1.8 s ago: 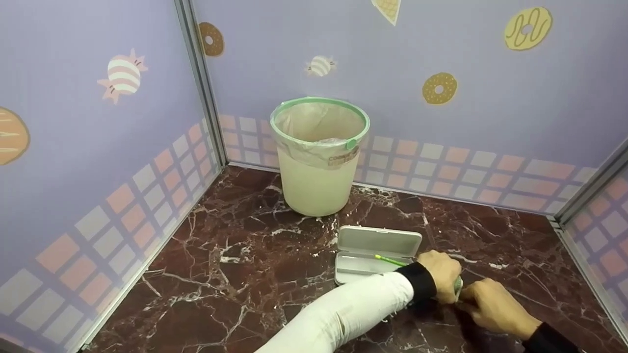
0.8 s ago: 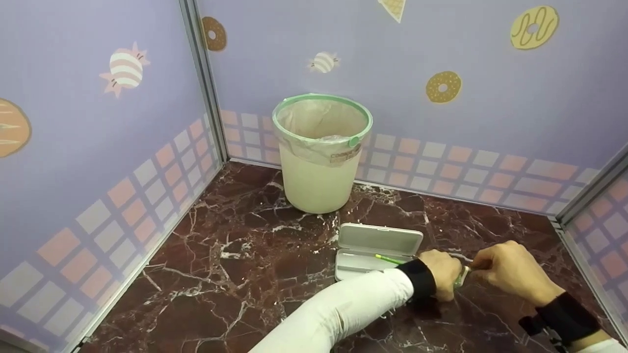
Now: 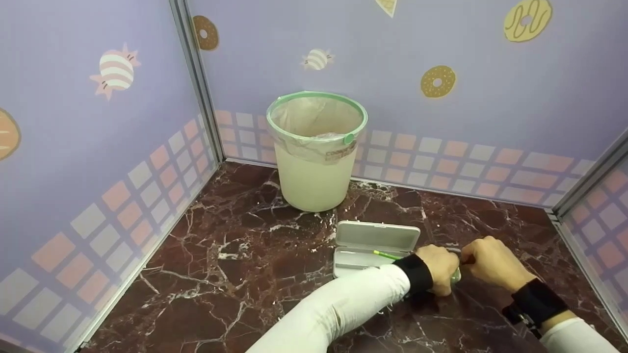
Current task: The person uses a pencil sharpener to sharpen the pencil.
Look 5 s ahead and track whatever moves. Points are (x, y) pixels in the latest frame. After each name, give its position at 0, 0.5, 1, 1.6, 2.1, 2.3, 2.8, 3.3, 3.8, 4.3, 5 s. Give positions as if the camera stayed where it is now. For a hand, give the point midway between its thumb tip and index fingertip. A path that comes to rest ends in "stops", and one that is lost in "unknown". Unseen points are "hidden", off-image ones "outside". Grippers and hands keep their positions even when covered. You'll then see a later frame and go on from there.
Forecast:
right hand: (461, 264) (462, 278) (458, 288) (458, 299) (476, 285) (469, 279) (467, 274) (468, 271) (462, 271) (455, 286) (454, 294)

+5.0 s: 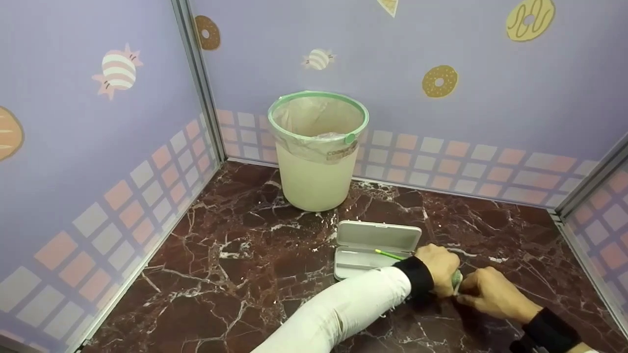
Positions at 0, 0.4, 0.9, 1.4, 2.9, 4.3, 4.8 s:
green hand-crank pencil sharpener: (455, 278) (455, 279) (456, 277) (455, 277) (456, 278) (437, 271) (431, 269)
left hand: (440, 280) (439, 280) (440, 280) (440, 279) (441, 279) (399, 256) (401, 262)
right hand: (455, 295) (463, 283) (462, 268) (453, 290) (455, 285) (432, 267) (415, 267)

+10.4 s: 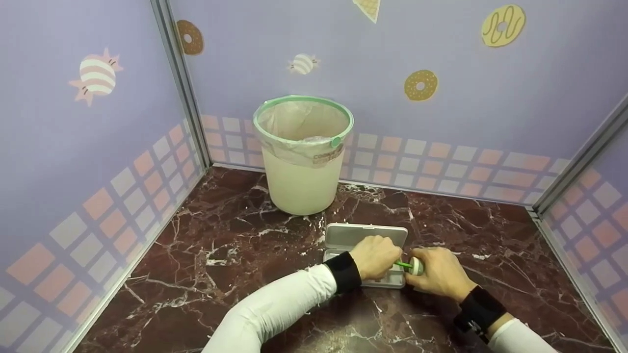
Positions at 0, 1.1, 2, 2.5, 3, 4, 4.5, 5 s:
green pencil: (391, 262) (391, 262) (390, 263) (389, 262) (386, 262) (368, 253) (374, 246) (371, 242)
left hand: (383, 257) (383, 257) (380, 259) (379, 260) (375, 261) (351, 254) (363, 249) (363, 245)

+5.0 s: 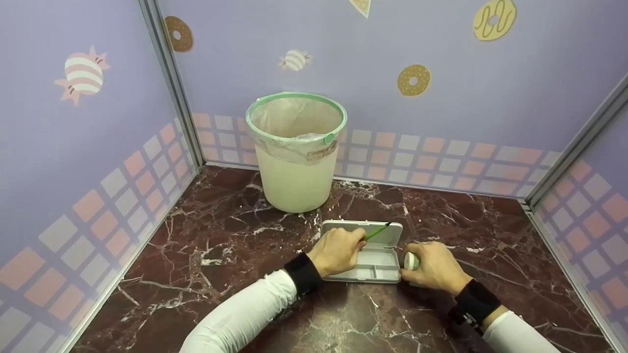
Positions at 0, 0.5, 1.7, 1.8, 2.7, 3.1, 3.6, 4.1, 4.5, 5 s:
green pencil: (366, 238) (366, 239) (357, 252) (356, 255) stops
left hand: (359, 241) (357, 240) (346, 249) (344, 251) (343, 251) (342, 252) (341, 252) (350, 254) (357, 257) (366, 252)

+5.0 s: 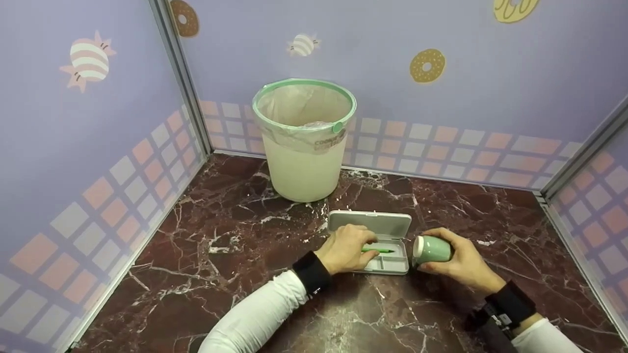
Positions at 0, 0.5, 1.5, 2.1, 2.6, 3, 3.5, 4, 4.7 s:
green hand-crank pencil sharpener: (432, 251) (427, 244) (418, 231) (416, 222) (415, 223) (418, 224) (419, 226) (428, 224) (432, 225)
translucent sharpener shavings drawer: (416, 262) (410, 255) (395, 242) (391, 231) (389, 230) (391, 230) (390, 232) (388, 228) (376, 208)
left hand: (373, 243) (391, 240) (404, 237) (399, 227) (399, 229) (399, 231) (397, 231) (392, 227) (374, 205)
right hand: (417, 248) (412, 239) (404, 227) (404, 220) (402, 221) (405, 222) (406, 223) (417, 220) (420, 222)

